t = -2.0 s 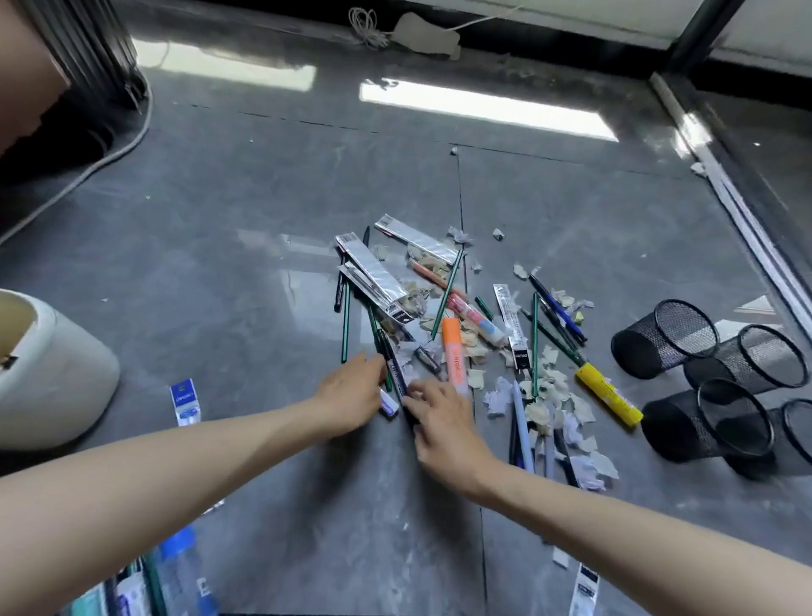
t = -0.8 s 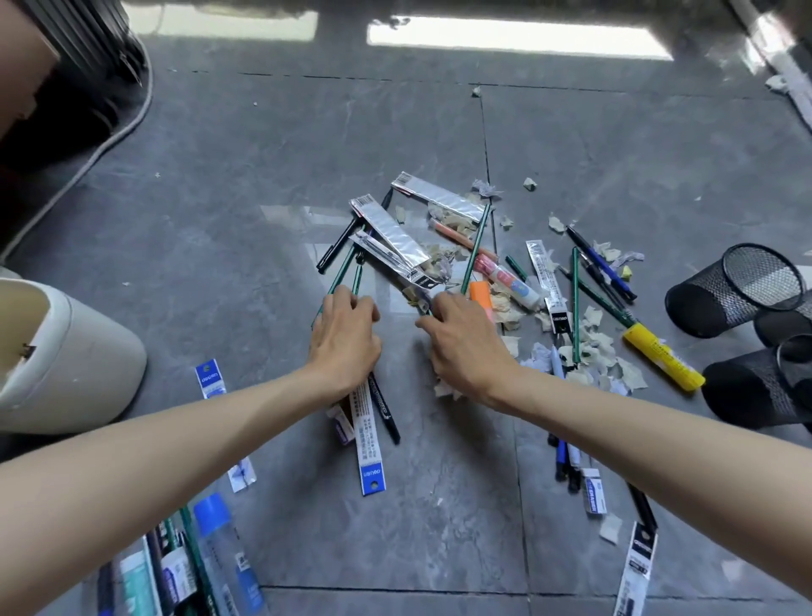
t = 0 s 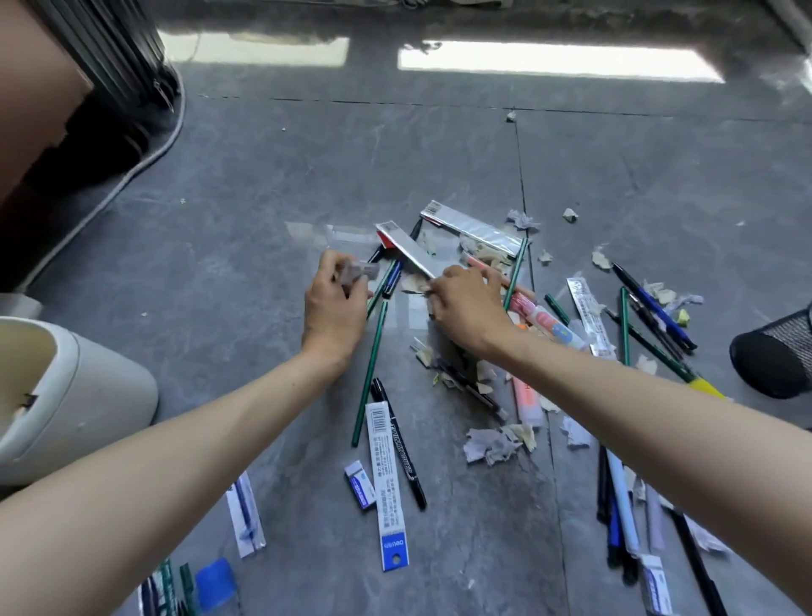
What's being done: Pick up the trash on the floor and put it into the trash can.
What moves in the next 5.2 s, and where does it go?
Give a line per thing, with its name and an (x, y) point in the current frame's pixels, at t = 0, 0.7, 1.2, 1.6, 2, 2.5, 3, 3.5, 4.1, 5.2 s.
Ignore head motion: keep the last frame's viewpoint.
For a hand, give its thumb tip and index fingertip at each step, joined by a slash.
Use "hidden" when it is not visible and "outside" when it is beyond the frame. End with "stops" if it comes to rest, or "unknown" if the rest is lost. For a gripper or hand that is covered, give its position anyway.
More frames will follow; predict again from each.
silver refill pack with red tab: (409, 250) (403, 250) (400, 245) (394, 258) (393, 257) (382, 270) stops
green pencil: (457, 348) (457, 348) (457, 348) (445, 275) (471, 293) (488, 291) (412, 330) (376, 387) stops
green pencil: (515, 273) (515, 273) (515, 273) (515, 273) (515, 273) (515, 273) (515, 273) (515, 273) (515, 273) (506, 293)
pink pen: (445, 307) (433, 293) (424, 274) (434, 287) (467, 267) (495, 271) (419, 305) (357, 353) hidden (372, 376)
peach pen: (495, 276) (495, 276) (495, 276) (495, 276) (495, 276) (495, 276) (495, 276) (495, 276) (495, 276) (495, 251)
left hand: (360, 274)/(359, 269) (394, 285)/(391, 280) (395, 266)/(390, 272) (388, 287)/(377, 260) (409, 293)/(409, 287) (429, 307)/(442, 298) (433, 296)/(438, 319) (370, 354)/(342, 362) (387, 320)/(385, 342) (467, 264)/(475, 243)
right hand: (435, 287)/(431, 291) (462, 283)/(463, 287) (412, 283)/(441, 299) (454, 309)/(467, 305) (472, 300)/(479, 298) (475, 294)/(485, 309) (411, 339)/(424, 322) (449, 383)/(472, 377) (411, 346)/(411, 351) (497, 278)/(493, 252)

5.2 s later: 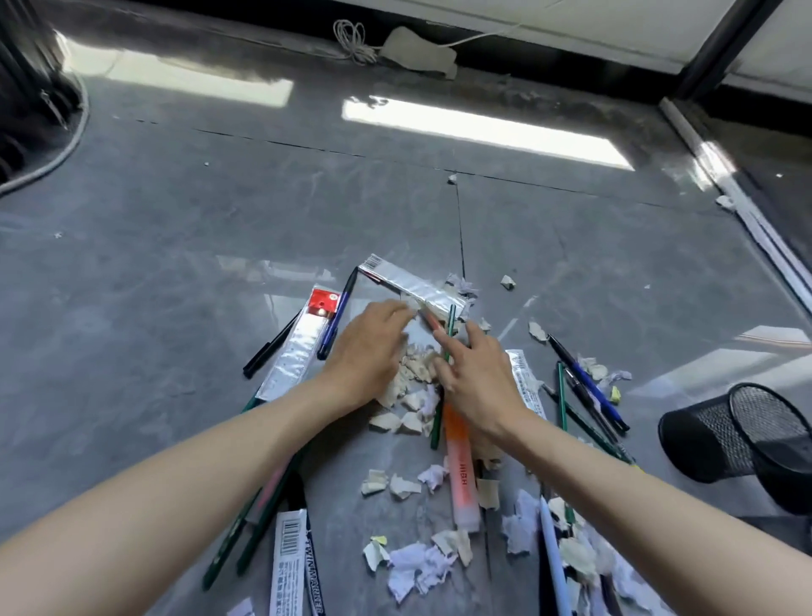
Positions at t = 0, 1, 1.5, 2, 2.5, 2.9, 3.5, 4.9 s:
pink glue tube: (495, 447) (495, 447) (495, 447) (495, 447) (495, 447) (495, 447) (495, 447) (554, 550)
silver refill pack: (412, 286) (463, 296) (420, 353) (229, 422) (227, 436) (273, 425) stops
green pencil: (443, 375) (521, 352) (469, 385) (233, 462) hidden hidden hidden hidden
peach pen: (433, 323) (518, 367) (396, 389) (249, 416) (245, 412) stops
pile of paper scraps: (409, 387) (428, 384) (428, 384) (419, 369) (411, 378) (419, 373) (408, 412) (438, 551)
left hand: (404, 332)/(413, 308) (406, 303)/(425, 299) (467, 392)/(447, 400) (237, 473)/(206, 483) (347, 386)/(322, 349) (342, 363)/(351, 311) (402, 303)/(403, 275) (451, 427)/(442, 394)
right hand: (434, 351)/(431, 320) (488, 365)/(504, 386) (451, 323)/(448, 325) (380, 443)/(386, 395) (445, 365)/(454, 336) (467, 300)/(491, 278) (422, 364)/(409, 348) (535, 445)/(522, 438)

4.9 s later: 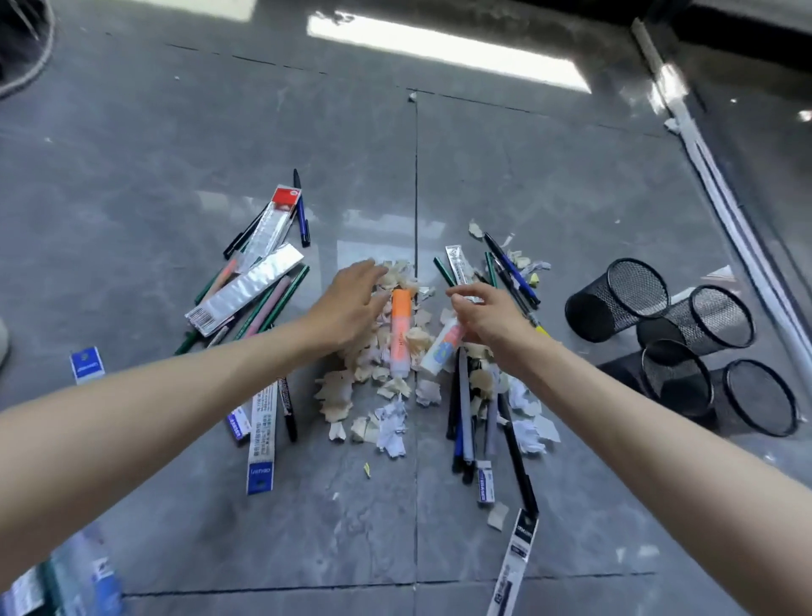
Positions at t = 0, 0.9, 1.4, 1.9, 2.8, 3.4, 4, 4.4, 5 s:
orange highlighter: (401, 331) (405, 281) (313, 273) (375, 244) (360, 263) stops
pink glue tube: (444, 345) (441, 339) hidden hidden (378, 270) stops
pile of paper scraps: (374, 368) (375, 390) (369, 359) (355, 379) (361, 399) (375, 463) (379, 531) (353, 526) (380, 503)
left hand: (390, 290)/(387, 271) (424, 288)/(417, 303) (328, 297)/(320, 297) (377, 251)/(364, 251) (354, 336)/(350, 306) (380, 403)/(377, 363) (382, 446)/(390, 402) outside/(335, 489) (377, 603)/(373, 442)
right hand: (453, 300)/(445, 298) (446, 294)/(436, 297) (398, 288)/(397, 257) (359, 333)/(356, 301) (383, 386)/(380, 332) (377, 418)/(397, 368) (389, 426)/(395, 377) (382, 615)/(375, 488) (369, 575)/(393, 455)

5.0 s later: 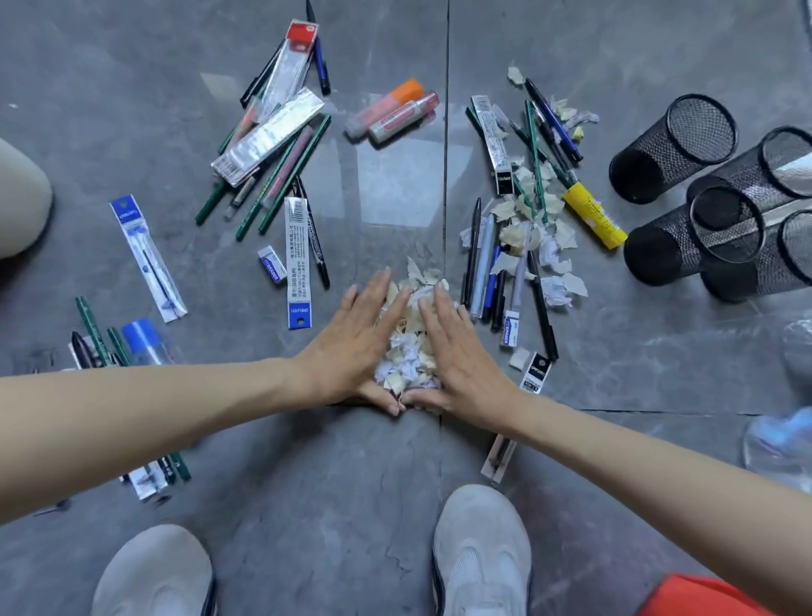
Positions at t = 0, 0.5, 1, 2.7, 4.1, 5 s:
pile of paper scraps: (409, 343) (435, 315) (343, 182) outside outside outside
left hand: (407, 414)/(402, 285) (425, 331)/(437, 268) (357, 186)/(373, 132) outside outside outside
right hand: (399, 395)/(421, 298) (424, 327)/(430, 283) (331, 76)/(309, 101) outside (137, 175)/(139, 168) outside

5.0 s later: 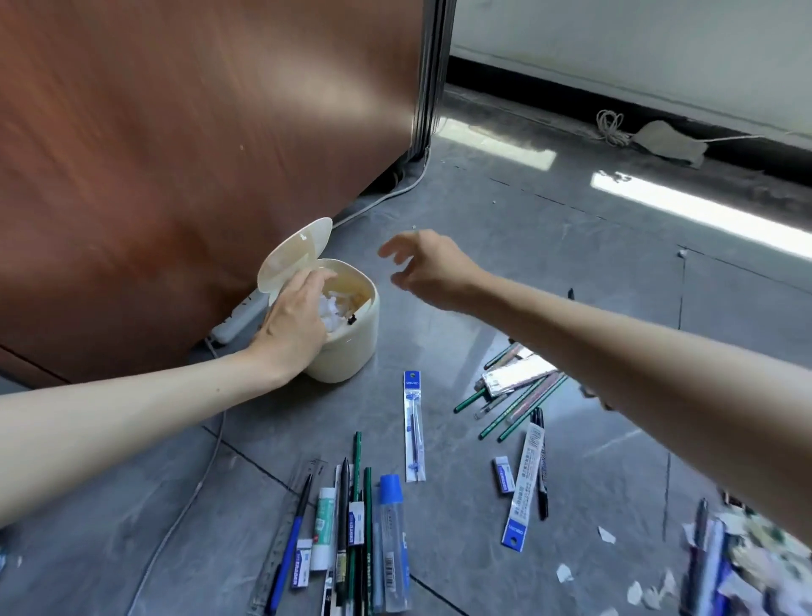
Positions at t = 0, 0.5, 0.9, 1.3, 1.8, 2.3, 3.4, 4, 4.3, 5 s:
small heap of paper scraps: (653, 593) (653, 593) outside outside outside outside outside outside outside outside
black pen: hidden (691, 562) (691, 562) (693, 549) (701, 521) (682, 474) (629, 463) stops
light blue pen: hidden (710, 581) (710, 581) (710, 581) (718, 543) (664, 497) (617, 488) stops
blue pen: hidden hidden (743, 612) (743, 612) (753, 608) hidden (719, 567) (716, 581) stops
left hand: (310, 311)/(332, 274) (567, 503)/(591, 488) (638, 610)/(638, 546) (712, 584)/(720, 546) (716, 575)/(686, 548) (681, 499)/(656, 507) outside/(679, 598) outside/(646, 590) outside outside
right hand: (394, 273)/(380, 250) (731, 520)/(708, 500) outside (728, 580)/(756, 531) (759, 576)/(760, 579) (712, 554)/(714, 511) (710, 603)/outside outside outside outside

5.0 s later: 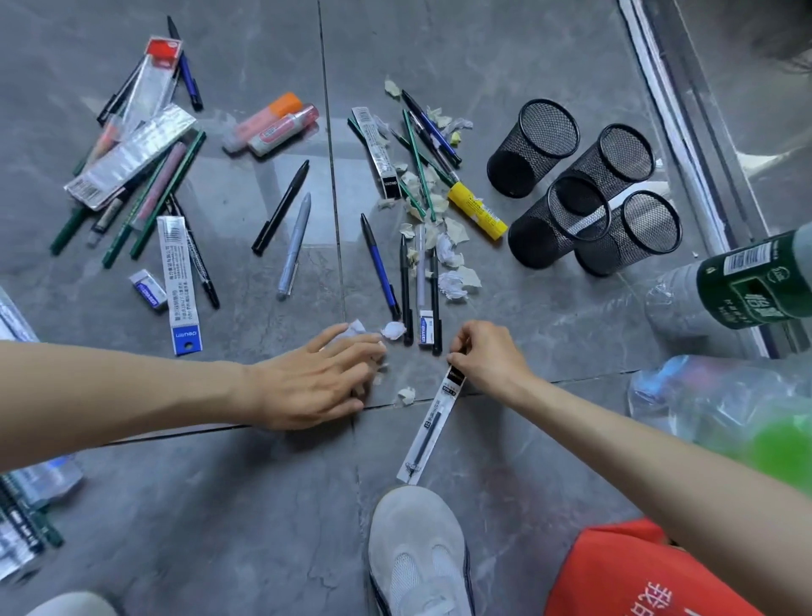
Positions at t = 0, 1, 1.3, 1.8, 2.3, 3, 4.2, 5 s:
small heap of paper scraps: (368, 356) (343, 368) stops
blue pen: (379, 265) (375, 241) (342, 237) (314, 186) (307, 178) stops
slim black pen: (405, 290) (406, 306) (385, 305) (359, 258) (367, 252) (367, 252) (333, 193) (335, 212)
lavender pen: (421, 269) (421, 269) (421, 269) (431, 221) (313, 202) (298, 191) stops
black capped pen: (435, 302) (442, 300) (446, 265) (427, 246) (368, 236) (303, 218) (242, 163) (242, 163)
blue and white eraser: (426, 328) (426, 328) (426, 328) (426, 328) (426, 328) (415, 308) hidden (317, 243)
left hand: (366, 394)/(369, 374) (398, 292)/(406, 293) (379, 290)/(385, 292) (367, 248)/(376, 244) (334, 212)/(319, 222) (360, 253)/(354, 241) (351, 265)/(364, 228) (430, 242)/(434, 210)
right hand: (453, 355)/(455, 355) (414, 315)/(446, 318) (453, 292)/(447, 300) (426, 271)/(433, 284) (376, 271)/(375, 251) (412, 318)/(420, 305) (415, 288)/(401, 281) (453, 261)/(450, 232)

